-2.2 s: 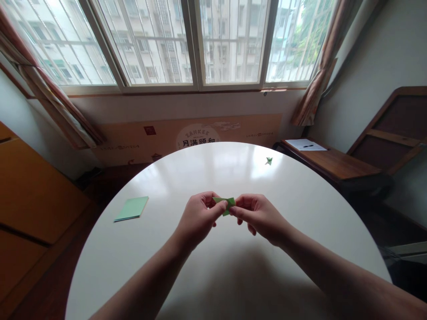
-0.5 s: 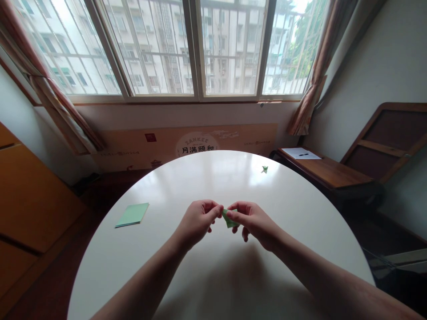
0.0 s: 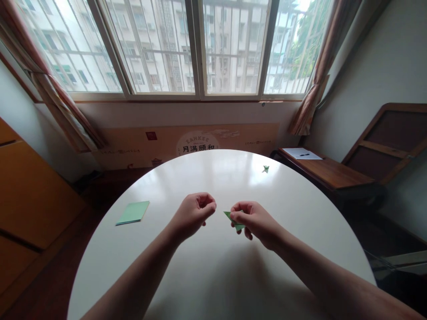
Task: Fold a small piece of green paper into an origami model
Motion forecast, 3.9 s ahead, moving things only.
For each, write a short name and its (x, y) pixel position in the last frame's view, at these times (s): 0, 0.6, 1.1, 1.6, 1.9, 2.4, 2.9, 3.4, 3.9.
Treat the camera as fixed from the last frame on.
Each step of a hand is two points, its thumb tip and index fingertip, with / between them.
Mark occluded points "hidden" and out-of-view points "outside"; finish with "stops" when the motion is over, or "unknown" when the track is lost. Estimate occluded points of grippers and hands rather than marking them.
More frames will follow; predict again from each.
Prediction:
small green folded paper: (235, 220) (234, 227) (236, 227) (233, 221) (235, 222) (237, 221) (235, 220) (239, 203) (234, 207)
left hand: (218, 207)/(216, 212) (226, 227)/(223, 228) (227, 224)/(224, 227) (224, 229)/(223, 230) (220, 231)/(222, 231) (227, 223)/(224, 224) (221, 228)/(220, 230) (226, 200)/(221, 218) (230, 208)/(228, 217)
right hand: (230, 217)/(232, 220) (227, 225)/(229, 228) (231, 223)/(231, 225) (227, 228)/(228, 228) (231, 233)/(230, 234) (234, 232)/(232, 233) (233, 231)/(232, 233) (233, 208)/(234, 210) (235, 208)/(229, 198)

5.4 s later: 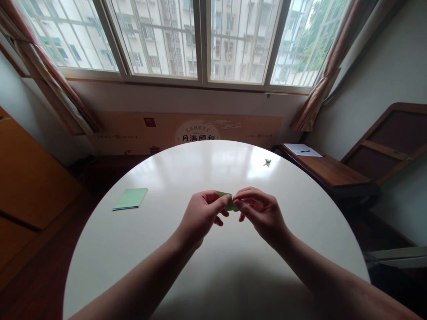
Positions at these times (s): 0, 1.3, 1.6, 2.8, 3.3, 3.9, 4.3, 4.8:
left hand: (235, 199)/(234, 203) (234, 196)/(234, 203) (234, 198)/(230, 210) (234, 204)/(235, 203) (234, 213)/(237, 203) (234, 213)/(236, 205) (236, 216)/(238, 204) (236, 215)/(238, 204)

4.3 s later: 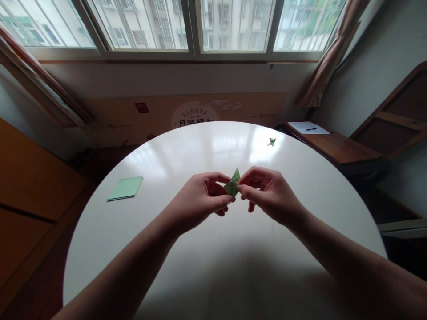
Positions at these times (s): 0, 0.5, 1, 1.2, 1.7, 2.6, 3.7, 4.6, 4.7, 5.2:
small green folded paper: (232, 184) (232, 184) (233, 184) (232, 183) (233, 185) (233, 183) (223, 208) (228, 212) stops
left hand: (237, 201)/(239, 188) (237, 200)/(239, 188) (239, 196)/(238, 189) (241, 199)/(239, 192) (240, 203)/(237, 188) (241, 194)/(236, 192) (217, 187)/(219, 189) (219, 209)/(231, 212) (219, 208)/(229, 211) (220, 205)/(228, 209)
right hand: (236, 191)/(237, 190) (236, 188)/(239, 190) (236, 189)/(241, 189) (236, 190)/(240, 189) (236, 188)/(242, 184) (236, 188)/(239, 180) (233, 206)/(227, 206) (239, 210)/(232, 212) stops

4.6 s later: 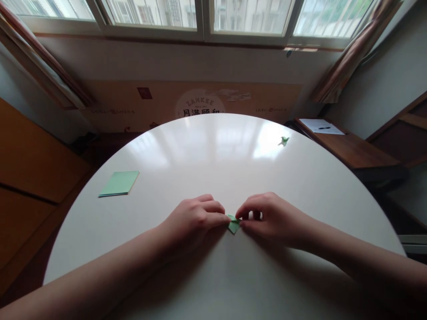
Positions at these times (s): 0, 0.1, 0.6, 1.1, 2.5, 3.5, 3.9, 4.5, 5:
right hand: (245, 223)/(238, 225) (247, 221)/(240, 223) (243, 220)/(238, 224) (246, 218)/(240, 221) (247, 217)/(241, 220) (250, 220)/(242, 227) (252, 217)/(245, 227) (248, 221)/(238, 224) (246, 221)/(238, 225)

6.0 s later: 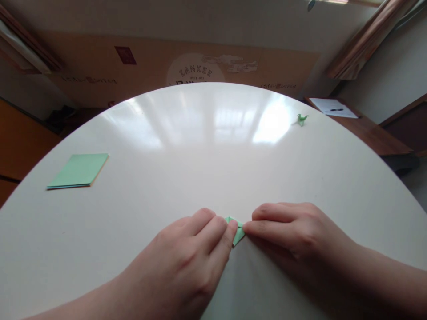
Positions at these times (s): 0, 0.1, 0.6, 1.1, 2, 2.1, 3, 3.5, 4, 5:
small green folded paper: (237, 231) (237, 231) (238, 231) (238, 230) (234, 225) (233, 224) (234, 227) (234, 241) (243, 236) (241, 234)
left hand: (217, 254)/(233, 249) (216, 254)/(234, 249) (219, 253)/(239, 245) (218, 253)/(237, 247) (214, 255)/(233, 244) (214, 258)/(234, 244) (220, 255)/(236, 242) (217, 234)/(235, 232) (222, 253)/(243, 245) (222, 252)/(251, 259)
right hand: (258, 231)/(248, 241) (258, 230)/(249, 241) (260, 231)/(251, 242) (258, 235)/(248, 243) (255, 230)/(243, 238) (253, 229)/(242, 236) (249, 229)/(233, 223) (251, 235)/(233, 238) (259, 247)/(252, 247) (251, 235)/(251, 241)

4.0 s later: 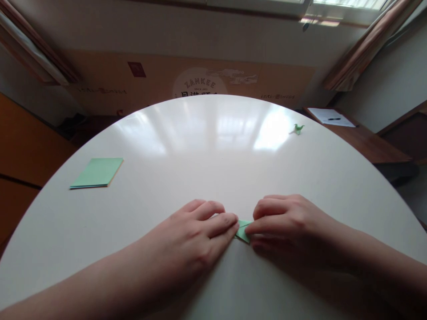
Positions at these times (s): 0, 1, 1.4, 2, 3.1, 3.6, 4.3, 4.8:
small green folded paper: (243, 230) (241, 228) (241, 228) (243, 226) (243, 224) stops
left hand: (224, 244)/(243, 238) (225, 242)/(250, 249) (230, 246)/(249, 246) (232, 245)/(249, 243) (228, 241)/(249, 240) (234, 260)/(251, 234) (232, 274)/(252, 242) (234, 281)/(253, 247)
right hand: (257, 239)/(251, 240) (249, 229)/(250, 236) (249, 227)/(246, 232) (260, 229)/(246, 237) (259, 220)/(245, 217) (255, 220)/(249, 216) (252, 223)/(246, 233) (253, 226)/(246, 235)

